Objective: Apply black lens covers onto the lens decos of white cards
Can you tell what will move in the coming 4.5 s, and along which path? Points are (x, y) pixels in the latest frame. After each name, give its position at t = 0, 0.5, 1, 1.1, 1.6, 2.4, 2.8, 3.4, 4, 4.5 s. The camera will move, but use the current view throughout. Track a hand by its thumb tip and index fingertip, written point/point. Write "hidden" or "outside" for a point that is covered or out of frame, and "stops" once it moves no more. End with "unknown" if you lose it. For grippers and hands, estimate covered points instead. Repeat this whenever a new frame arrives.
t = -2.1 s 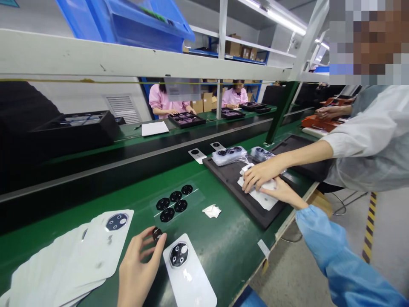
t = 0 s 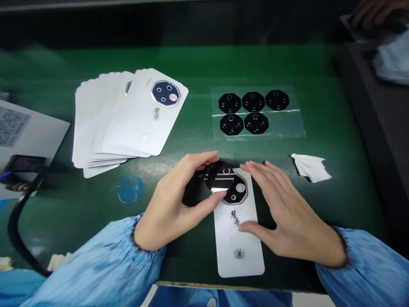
black octagonal lens cover: (219, 177) (232, 188) stops
left hand: (219, 192)/(217, 153) (231, 204)/(235, 169) (232, 203)/(240, 171) (232, 203)/(240, 171) (230, 202)/(239, 169) (231, 201)/(240, 166) (228, 199)/(238, 160) (228, 200)/(237, 156) stops

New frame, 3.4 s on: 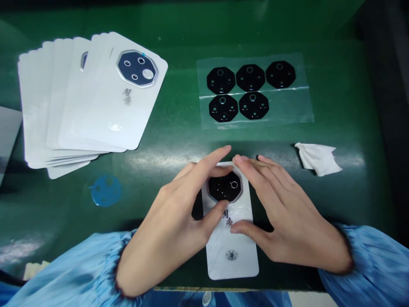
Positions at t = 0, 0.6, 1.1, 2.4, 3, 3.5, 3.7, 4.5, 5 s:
black octagonal lens cover: (225, 186) (226, 185) (225, 188) (212, 188) (213, 179) (208, 180) (201, 194) (211, 210) (213, 205)
white card with lens deco: (230, 221) (230, 221) (230, 221) (230, 221) (230, 221) (230, 221) (230, 223) (229, 244) (220, 239)
left hand: (219, 199)/(229, 149) (221, 199)/(226, 151) (221, 199)/(225, 148) (221, 205)/(218, 151) (221, 212)/(211, 160) (219, 210)/(211, 159) (219, 214)/(215, 163) (214, 207)/(209, 217) (224, 209)/(204, 219)
right hand: (230, 224)/(236, 159) (229, 224)/(235, 159) (228, 224)/(235, 160) (232, 215)/(220, 192) (229, 214)/(212, 196) (224, 209)/(208, 194) (234, 191)/(222, 158) (238, 189)/(227, 174) (237, 190)/(229, 181)

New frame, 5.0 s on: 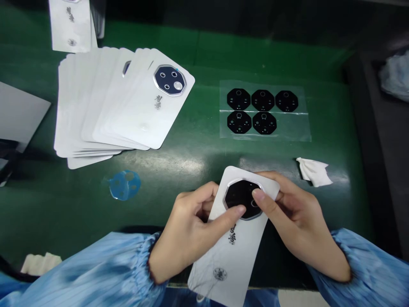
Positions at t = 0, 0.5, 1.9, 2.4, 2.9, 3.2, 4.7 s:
black octagonal lens cover: (243, 200) (242, 199) outside (298, 10) outside outside hidden
white card with lens deco: (233, 235) (232, 235) (300, 35) (286, 43) (329, 22) (329, 22) hidden
small stack of white cards with black lens covers: (73, 25) (73, 25) (73, 25) (73, 25) (73, 25) (73, 25) outside
left hand: (241, 207)/(222, 216) (230, 194)/(212, 220) (200, 173)/(220, 187) (213, 178)/(225, 192) (215, 179)/(220, 186) (214, 178)/(220, 184) (230, 168)/(238, 167)
right hand: (255, 192)/(246, 184) (253, 192)/(243, 181) outside/(319, 8) (292, 45)/(298, 39) (286, 66)/(295, 55) (309, 71)/(316, 61) outside

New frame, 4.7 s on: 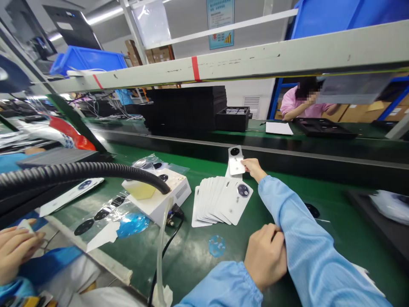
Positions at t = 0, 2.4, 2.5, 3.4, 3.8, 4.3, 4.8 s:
small stack of white cards with black lens covers: (236, 161) (250, 166) (250, 166) (258, 165) (268, 161) (292, 172) (292, 172)
white card with black lens cover: hidden hidden hidden hidden hidden (275, 165) (326, 172)
left hand: (282, 244)/(287, 244) (251, 214)/(254, 209) (249, 212)/(248, 205) (256, 170)/(249, 166) (261, 166)/(253, 164) (260, 167)/(253, 163) (317, 173)/(307, 167)
right hand: (242, 158)/(244, 159) (254, 174)/(257, 173) (254, 175)/(256, 175) (258, 170)/(260, 171) unknown

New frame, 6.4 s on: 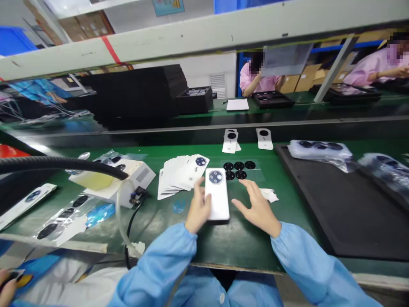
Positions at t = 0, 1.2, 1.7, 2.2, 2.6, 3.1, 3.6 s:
white card with lens deco: (217, 194) (234, 221) stops
blue protective film: (215, 177) (233, 202) (234, 202) (229, 210) (206, 288) hidden hidden
left hand: (209, 193)/(204, 177) (231, 194)/(230, 196) (230, 196)/(231, 199) (220, 210)/(222, 215) (194, 275)/(193, 288) unknown
right hand: (236, 201)/(237, 183) (230, 229)/(236, 186) (230, 228)/(237, 186) (230, 228)/(233, 189) (232, 226)/(231, 193) (234, 221)/(233, 191) (236, 218)/(236, 189)

